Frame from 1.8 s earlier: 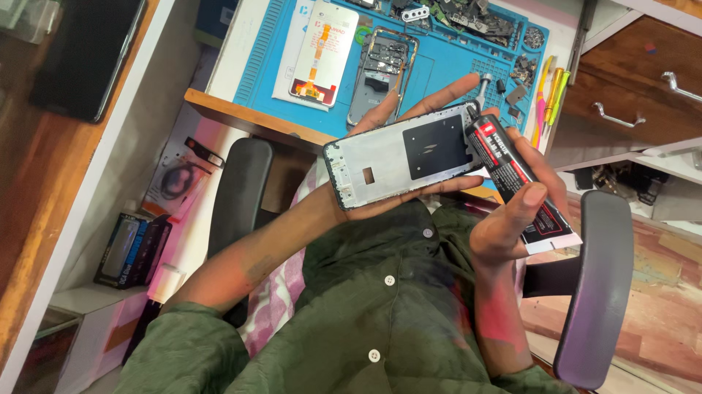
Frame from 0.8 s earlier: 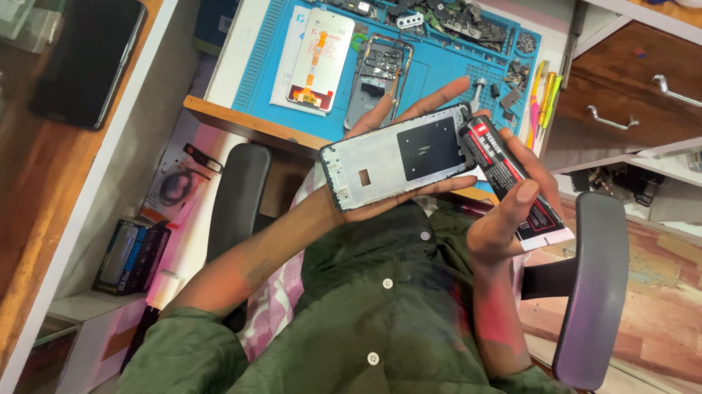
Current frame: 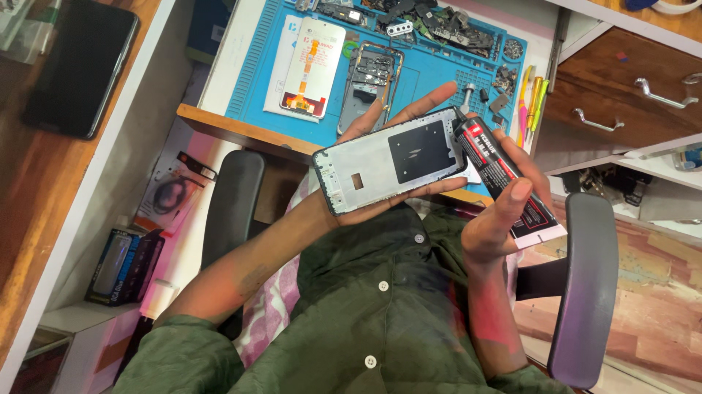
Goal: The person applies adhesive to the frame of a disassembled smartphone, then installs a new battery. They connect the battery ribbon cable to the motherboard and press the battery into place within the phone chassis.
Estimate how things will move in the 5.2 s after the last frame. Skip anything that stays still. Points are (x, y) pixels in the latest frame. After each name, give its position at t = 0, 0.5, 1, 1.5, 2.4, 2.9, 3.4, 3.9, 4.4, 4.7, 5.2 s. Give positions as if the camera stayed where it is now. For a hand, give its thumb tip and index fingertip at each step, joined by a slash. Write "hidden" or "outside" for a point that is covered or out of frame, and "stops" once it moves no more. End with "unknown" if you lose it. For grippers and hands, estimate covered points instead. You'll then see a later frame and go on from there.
left hand: (371, 93)/(446, 93) (373, 93)/(448, 94) (375, 95)/(449, 96) (378, 98)/(450, 97) (380, 106)/(449, 98) (378, 100)/(450, 89) (376, 99)/(448, 88) stops
right hand: (527, 186)/(515, 142) (526, 188)/(516, 146) (526, 189)/(516, 147) (526, 189)/(515, 147) (527, 190)/(517, 148) (524, 190)/(512, 149) (529, 189)/(516, 148) (525, 191)/(512, 151) (554, 184)/(528, 150) (552, 183)/(526, 149) (541, 183)/(518, 149)

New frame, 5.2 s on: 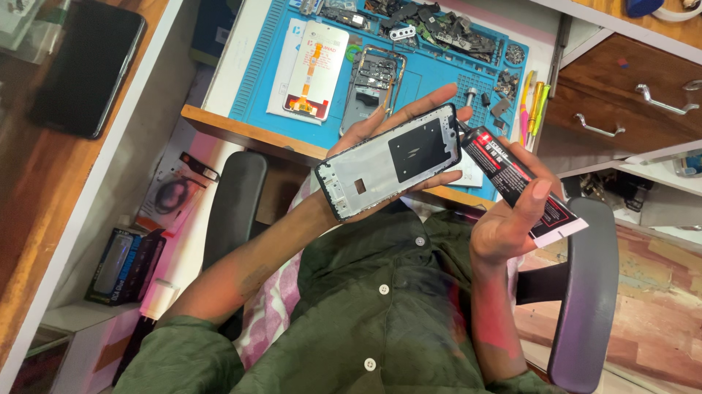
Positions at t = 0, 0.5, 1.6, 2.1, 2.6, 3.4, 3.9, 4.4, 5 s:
black and red adhesive tube: (518, 184) (518, 185) (401, 97) (403, 96) (407, 102) (407, 109) stops
small black tube cap: hidden hidden hidden hidden (481, 83) (449, 81) (450, 82) (450, 84) (446, 90)
left hand: (376, 98)/(448, 90) (374, 97)/(446, 88) (362, 88)/(422, 74) (371, 91)/(416, 76) (379, 97)/(422, 77) (381, 103)/(416, 76) (382, 104)/(416, 77) (382, 105)/(416, 77) (386, 109)/(412, 78)
right hand: (544, 186)/(521, 152) (544, 187)/(520, 151) (503, 96)/(510, 86) (477, 99)/(479, 88) (475, 83)/(477, 68) (452, 84)/(452, 66) (453, 82)/(454, 68) (454, 82)/(452, 65) (466, 86)/(450, 74)

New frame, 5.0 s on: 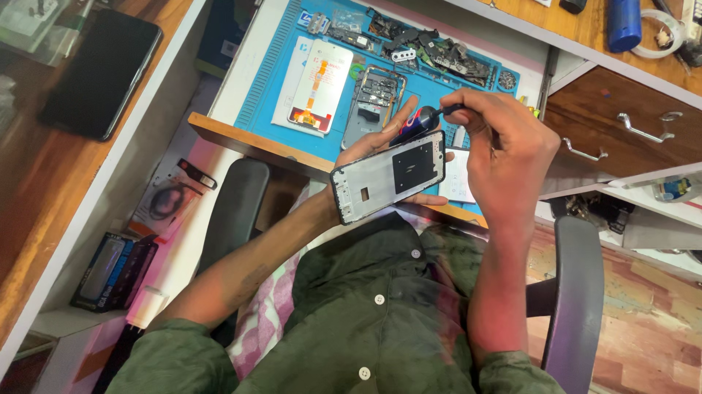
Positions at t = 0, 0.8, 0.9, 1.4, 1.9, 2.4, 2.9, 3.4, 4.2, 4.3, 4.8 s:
smartphone mid-frame chassis: (388, 176) (390, 177) (390, 179) (384, 174) (322, 116) (307, 86) (285, 76) stops
black and red adhesive tube: (417, 125) (417, 124) (415, 128) (426, 117) (488, 108) stops
small black tube cap: (451, 108) (447, 112) (443, 114) (439, 91) (497, 72) stops
replacement display panel with flex cable: (320, 86) (320, 86) (320, 86) (320, 86) (320, 86) (320, 86) (320, 86) (337, 78) (340, 74) (339, 68) (335, 49)
left hand: (391, 124)/(416, 96) (394, 128)/(417, 97) (395, 129)/(419, 99) (375, 128)/(427, 105) (295, 88)/(292, 48) (232, 49)/(311, 18) (214, 47)/(267, 8) (217, 46)/(293, 11) (228, 47)/(292, 13) (226, 47)/(290, 12) (227, 42)/(269, 12)
right hand: (470, 106)/(456, 94) (446, 110)/(450, 101) (440, 113)/(452, 107) (426, 162)/(423, 150) (481, 127)/(488, 119) (419, 117)/(436, 103) (344, 116)/(352, 44) (341, 102)/(366, 42) (344, 77)/(368, 26) (348, 65)/(370, 17) (344, 37)/(359, 6)

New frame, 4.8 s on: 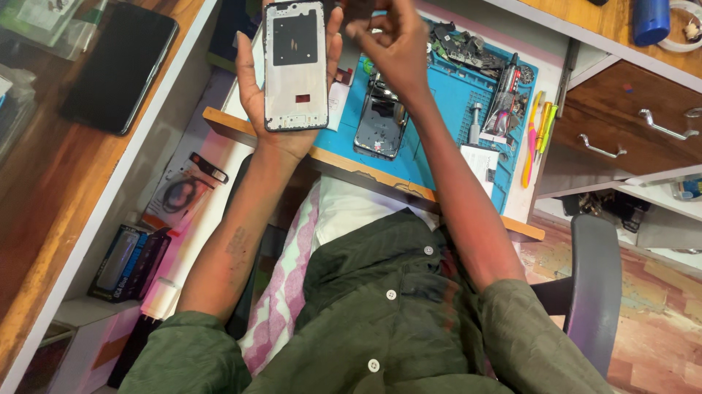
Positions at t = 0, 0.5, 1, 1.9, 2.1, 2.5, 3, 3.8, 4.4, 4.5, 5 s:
smartphone mid-frame chassis: (296, 66) (291, 67) (312, 76) (355, 98) (353, 100) (350, 100) (381, 126) (392, 138) (376, 124) (373, 121) (371, 121)
replacement display panel with flex cable: (347, 38) (402, 17) (440, 16) (464, 121) (420, 138) (406, 149) (423, 150) (406, 139) (392, 124) stops
left hand: (235, 32)/(278, 1) (236, 40)/(289, 19) (253, 44)/(291, 1) (324, 84)/(363, 38) (330, 92)/(359, 33) (333, 92)/(354, 37) (382, 131)/(387, 58) (400, 141)/(398, 73) (386, 133)/(386, 58) (383, 134)/(385, 55) (382, 139)/(384, 56)
right hand: (353, 27)/outside outside outside (433, 175)/(506, 95) (411, 192)/(466, 104) (402, 206)/(445, 118) (416, 195)/(458, 109) (413, 177)/(437, 95) (392, 178)/(419, 82) (389, 176)/(417, 78) (391, 177)/(421, 82)

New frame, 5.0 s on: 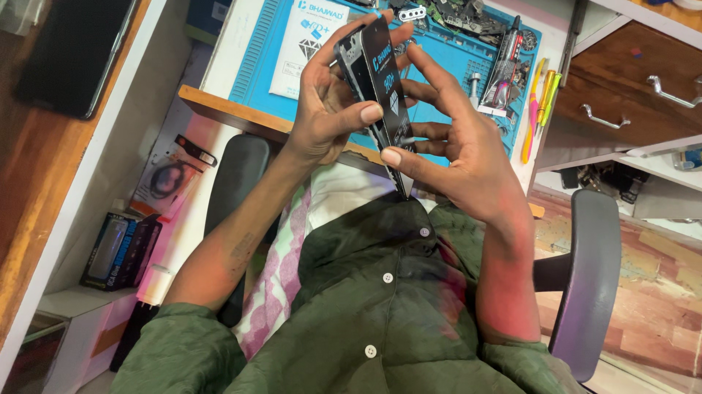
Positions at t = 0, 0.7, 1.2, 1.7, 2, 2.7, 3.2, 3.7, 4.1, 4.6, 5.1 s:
smartphone mid-frame chassis: (365, 96) (365, 97) (375, 99) (380, 104) (381, 110) (382, 113) (380, 112) (393, 116) (390, 109) (389, 94) (392, 92)
replacement display panel with flex cable: (387, 92) (386, 93) (389, 97) (390, 101) (389, 107) (386, 111) (384, 107) (396, 111) (390, 107) (389, 91) (392, 91)
left hand: (378, 116)/(379, 22) (379, 114)/(380, 24) (383, 117)/(381, 26) (389, 124)/(384, 29) (396, 130)/(387, 32) (393, 136)/(385, 32) (393, 136)/(390, 39) (390, 92)/(401, 40) (371, 75)/(390, 39) (335, 53)/(359, 15) (336, 51)/(362, 16)
right hand: (388, 158)/(420, 51) (385, 163)/(417, 54) (389, 167)/(427, 58) (392, 171)/(425, 67) (390, 177)/(412, 85) (388, 180)/(397, 99) (385, 175)/(391, 104) (398, 158)/(392, 108) (391, 163)/(426, 90) (476, 139)/(456, 121) (455, 135)/(451, 119)

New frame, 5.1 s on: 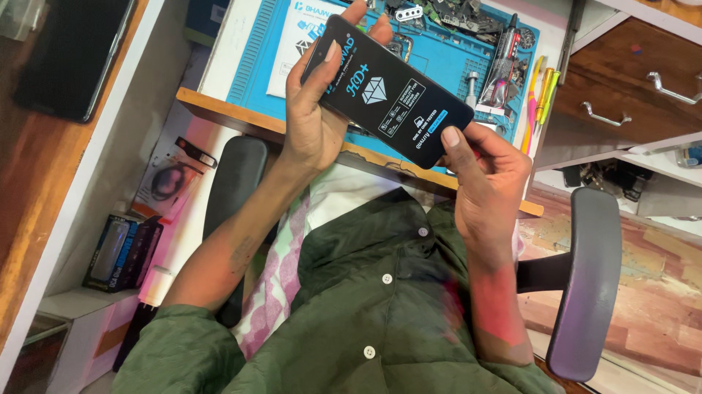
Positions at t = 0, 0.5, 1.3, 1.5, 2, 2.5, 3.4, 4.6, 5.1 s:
smartphone mid-frame chassis: (387, 93) (386, 94) (389, 103) (393, 101) (363, 104) (363, 95) (276, 48) (325, 68) (330, 65)
white screen packet with diamond logo: (298, 44) (298, 44) (298, 44) (298, 44) (298, 44) (298, 44) (321, 29) (448, 104) (428, 92)
left hand: (330, 53)/(356, 17) (355, 65)/(362, 22) (370, 75)/(379, 30) (369, 76)/(351, 17) (307, 76)/(394, 61) (315, 60)/(390, 55) (213, 21)/outside (274, 37)/(348, 21) (282, 33)/(359, 25)
right hand: (451, 135)/(447, 119) (450, 133)/(445, 120) (436, 134)/(431, 121) (438, 140)/(441, 124) (383, 169)/(381, 152) (468, 134)/(449, 150) (318, 100)/(320, 65) (442, 138)/(461, 111) (448, 115)/(457, 100)

